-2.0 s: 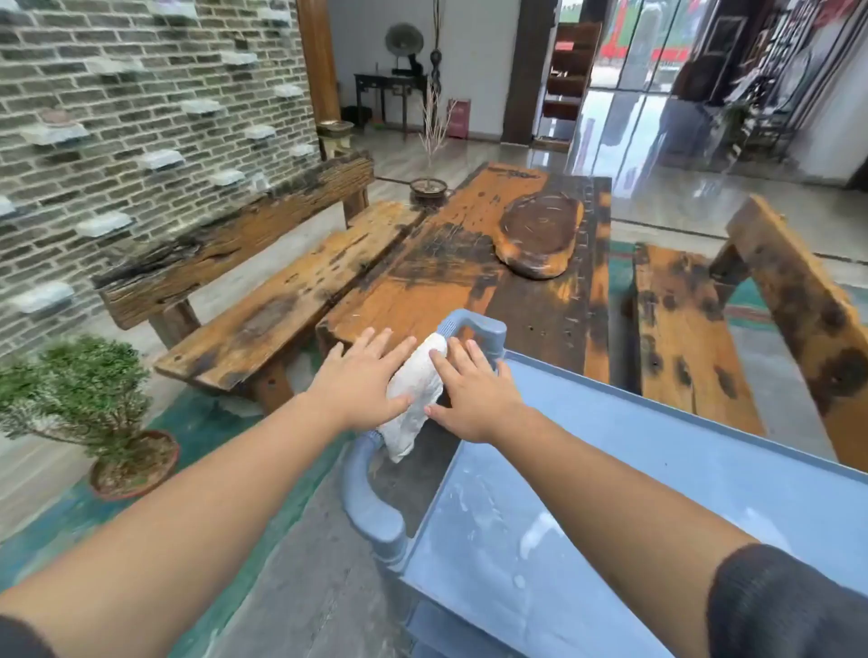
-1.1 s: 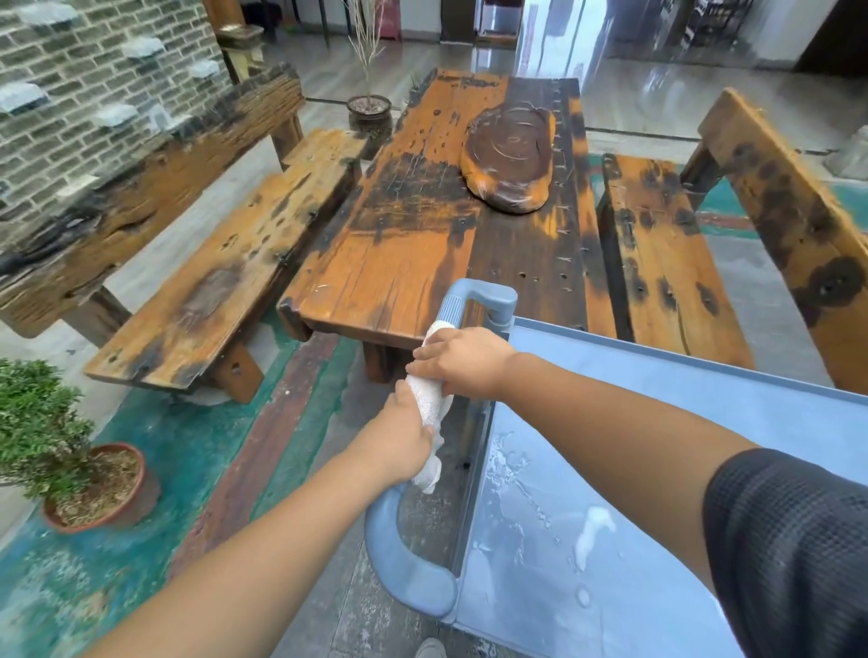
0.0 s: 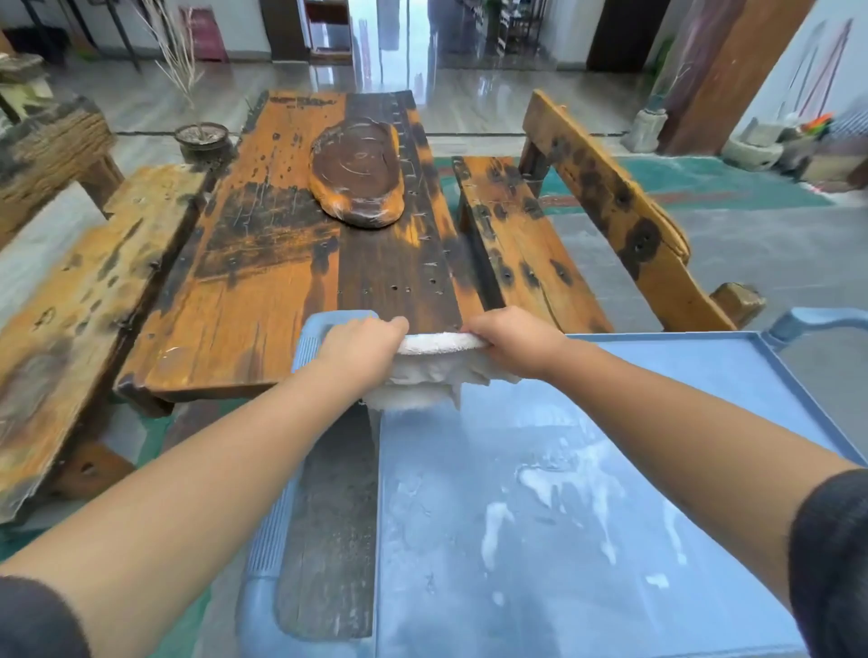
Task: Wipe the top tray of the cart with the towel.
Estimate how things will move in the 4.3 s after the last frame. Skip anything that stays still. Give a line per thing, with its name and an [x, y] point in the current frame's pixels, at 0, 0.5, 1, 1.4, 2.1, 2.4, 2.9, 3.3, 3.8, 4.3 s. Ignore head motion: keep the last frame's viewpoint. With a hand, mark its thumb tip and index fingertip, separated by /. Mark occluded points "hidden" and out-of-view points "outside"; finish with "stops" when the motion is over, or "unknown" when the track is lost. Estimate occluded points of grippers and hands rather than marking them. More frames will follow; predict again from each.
white towel: [437, 366] [450, 369] [453, 369] [452, 372] [446, 456] [448, 474] [444, 475] [445, 495] [473, 559] [514, 575]
left hand: [363, 348]/[384, 337] [431, 419]/[426, 376] [422, 398]/[401, 362] [417, 393]/[391, 366] [425, 398]/[394, 366] [423, 433]/[391, 401] [448, 592]/[384, 560] [458, 608]/[396, 561] [475, 623]/[407, 561] [465, 618]/[426, 578]
right hand: [492, 352]/[474, 351] [480, 414]/[477, 393] [425, 393]/[417, 355] [413, 393]/[403, 362] [397, 483]/[388, 447] [400, 497]/[384, 462] [397, 499]/[384, 460] [398, 518]/[388, 470] [419, 628]/[414, 638] [543, 643]/outside

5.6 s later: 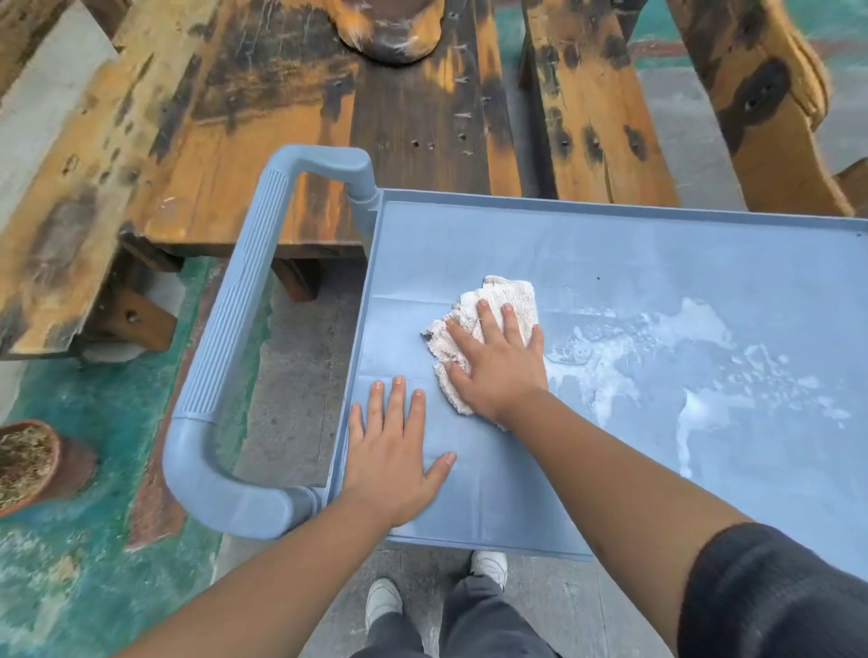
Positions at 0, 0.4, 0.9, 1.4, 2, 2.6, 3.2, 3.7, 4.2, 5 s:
white towel: [484, 342] [481, 310] [490, 240] [478, 268] [501, 457] [520, 441] [512, 281] [507, 220] [515, 227] [580, 268]
left hand: [448, 448]/[415, 392] [441, 350]/[426, 310] [447, 350]/[429, 306] [443, 347]/[425, 304] [439, 346]/[427, 305] [472, 370]/[450, 326] [484, 321]/[464, 279] stops
right hand: [451, 360]/[455, 319] [449, 324]/[452, 288] [461, 243]/[467, 219] [466, 281]/[458, 261] [491, 489]/[484, 444] [505, 461]/[518, 396] [502, 283]/[515, 238] [488, 214]/[540, 165] [494, 248]/[479, 217] [525, 266]/[557, 246]

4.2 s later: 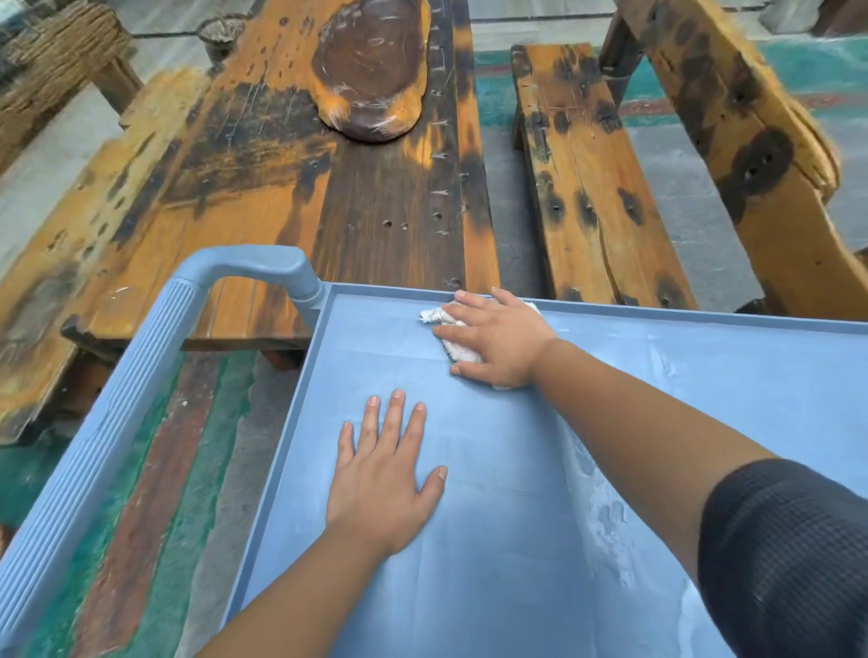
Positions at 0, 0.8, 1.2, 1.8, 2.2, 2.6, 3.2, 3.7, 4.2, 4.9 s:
white towel: [477, 339] [554, 393] [522, 640] outside outside [628, 599] [613, 417] [630, 348] [671, 369] [696, 424]
left hand: [438, 465]/[418, 402] [437, 463]/[416, 401] [440, 465]/[418, 404] [442, 458]/[418, 405] [543, 593]/[532, 523] [551, 604]/[520, 518] [549, 613]/[513, 533] [547, 608]/[517, 524] [564, 569]/[529, 514] [609, 484]/[579, 419]
right hand: [451, 366]/[437, 325] [486, 392]/[528, 361] outside/[485, 594] outside outside outside/[570, 612] [584, 473]/[564, 417] [581, 371]/[593, 335] [666, 424]/[632, 346] [662, 414]/[648, 374]

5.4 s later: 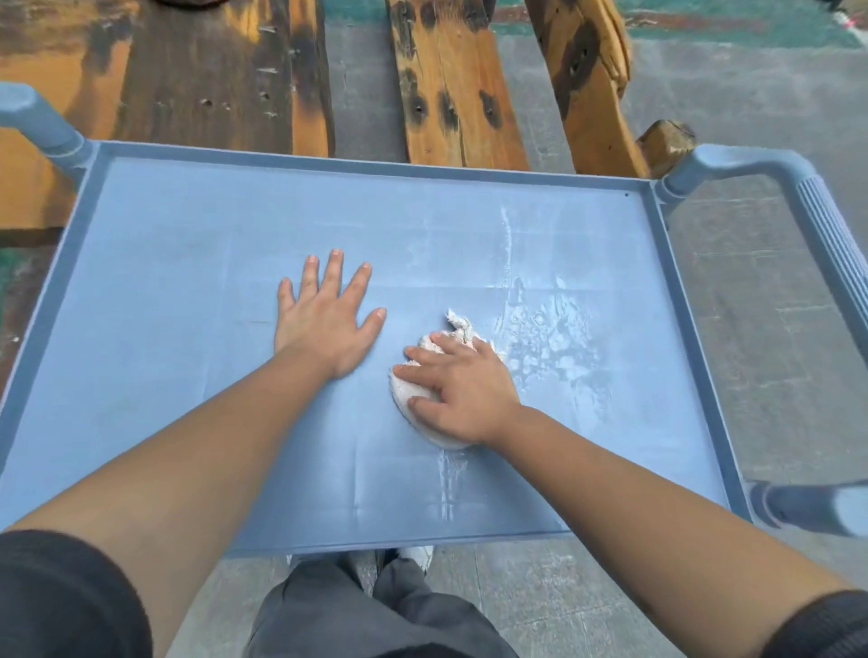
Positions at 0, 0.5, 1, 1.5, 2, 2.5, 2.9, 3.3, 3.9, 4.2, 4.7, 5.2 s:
white towel: [442, 384] [506, 469] [523, 469] [508, 371] [512, 240] [508, 227] [466, 352] [451, 468] [579, 246] [594, 223] [509, 214] [444, 306]
left hand: [380, 308]/[363, 265] [380, 309]/[362, 265] [425, 350]/[405, 303] [427, 348]/[413, 300] [426, 349]/[414, 302] [426, 350]/[414, 303] [403, 337]/[387, 286] [343, 376]/[326, 329] stops
right hand: [413, 398]/[393, 371] [486, 539]/[473, 535] [460, 526]/[478, 446] [466, 404]/[463, 358] [473, 249]/[476, 220] [472, 233]/[475, 210] [431, 391]/[426, 349] [451, 514]/[424, 443] [564, 242]/[593, 233] [574, 202]/[614, 201] [477, 211]/[493, 190] [418, 291]/[415, 302]

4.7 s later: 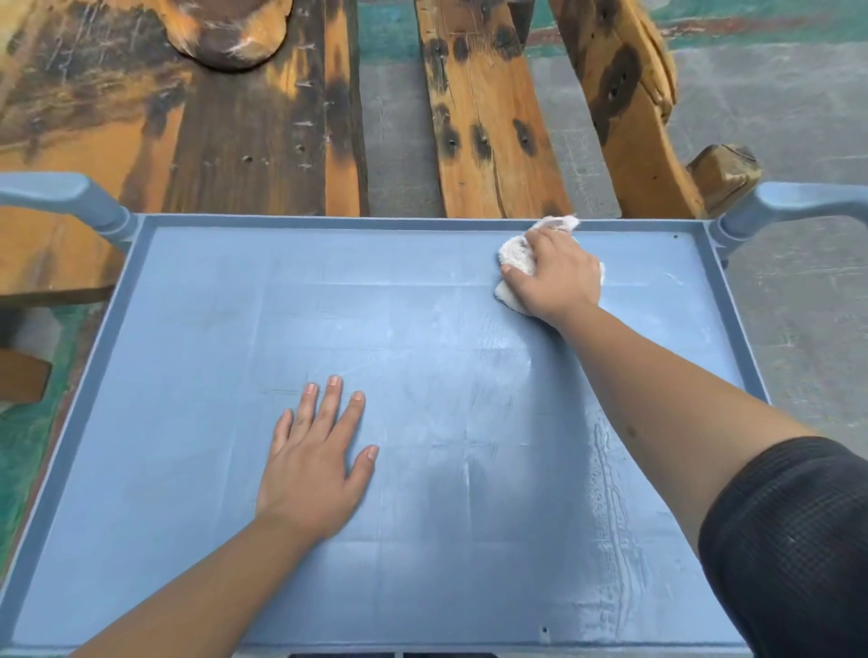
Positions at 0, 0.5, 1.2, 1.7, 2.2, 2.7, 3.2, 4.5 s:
white towel: [542, 266] [471, 373] [502, 556] [511, 481] [517, 269] [457, 401] [481, 381] [647, 607]
left hand: [368, 445]/[354, 394] [367, 446]/[355, 394] [367, 446]/[353, 393] [367, 446]/[354, 391] [367, 442]/[354, 388] [367, 443]/[354, 389] [367, 444]/[354, 389] [377, 450]/[378, 405]
right hand: [507, 265]/[525, 239] [443, 358]/[441, 367] [459, 580]/[475, 473] [503, 492]/[492, 441] [485, 273]/[508, 210] [408, 444]/[396, 390] [458, 380]/[456, 335] outside/[582, 624]

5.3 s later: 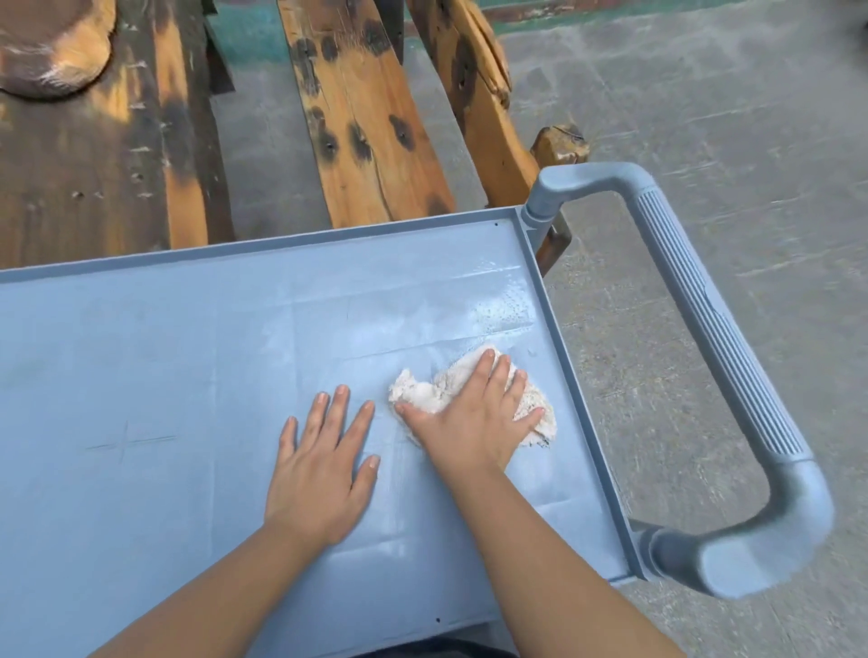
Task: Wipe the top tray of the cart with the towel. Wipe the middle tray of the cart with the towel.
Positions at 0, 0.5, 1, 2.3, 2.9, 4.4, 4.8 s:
white towel: [472, 399] [475, 277] [456, 250] [414, 262] [363, 456] outside outside
left hand: [370, 454]/[363, 404] [370, 459]/[364, 409] [371, 462]/[367, 410] [371, 453]/[351, 398] [295, 426]/[274, 395] outside outside
right hand: [400, 400]/[493, 352] [424, 273]/[504, 238] [414, 238]/[443, 237] [353, 273]/[382, 237] [321, 512]/[309, 454] outside outside

